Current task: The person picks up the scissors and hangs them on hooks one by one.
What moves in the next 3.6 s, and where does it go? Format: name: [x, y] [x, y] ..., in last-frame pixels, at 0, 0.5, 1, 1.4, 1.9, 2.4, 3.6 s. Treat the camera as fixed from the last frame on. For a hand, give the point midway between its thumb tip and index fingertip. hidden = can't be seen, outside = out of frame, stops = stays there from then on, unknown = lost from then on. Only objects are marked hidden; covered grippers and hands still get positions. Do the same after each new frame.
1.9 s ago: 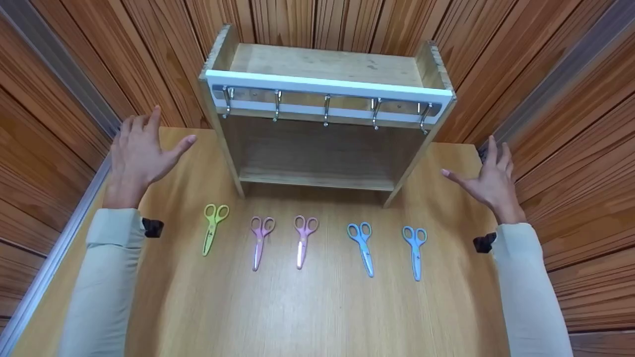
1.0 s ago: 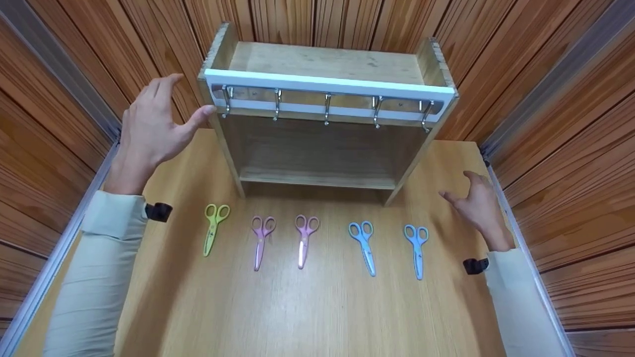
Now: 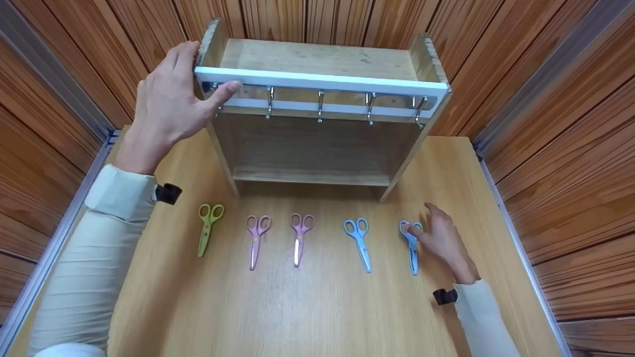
blue scissors: [412, 244] [412, 244] [412, 244] [408, 236] [412, 233] [410, 225] [395, 191]
left hand: [223, 66] [232, 61] [237, 62] stops
right hand: [420, 216] [413, 231] [416, 239] [414, 243] [421, 242] [413, 230] [390, 188]

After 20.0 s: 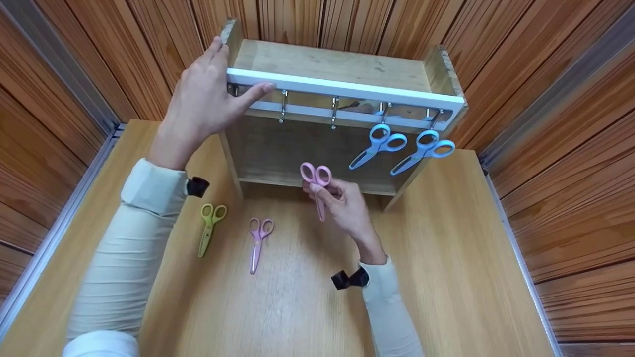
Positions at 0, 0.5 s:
pink scissors: [317, 187] [329, 169]
right hand: [314, 186] [325, 165]

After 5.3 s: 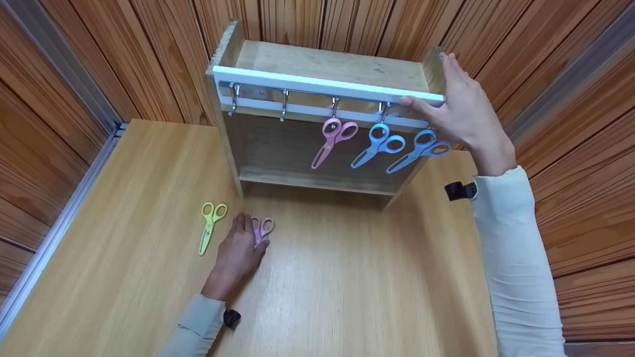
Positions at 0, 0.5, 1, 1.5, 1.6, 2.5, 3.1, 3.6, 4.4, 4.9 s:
pink scissors: [260, 238] [262, 234] [265, 231] [267, 226] [266, 220] [272, 207] [276, 190] [286, 172] [286, 138] [285, 136]
left hand: [262, 228] [263, 227] [263, 229] [264, 229] [263, 227] [277, 215] [287, 192] [297, 175] [297, 142] [296, 137]

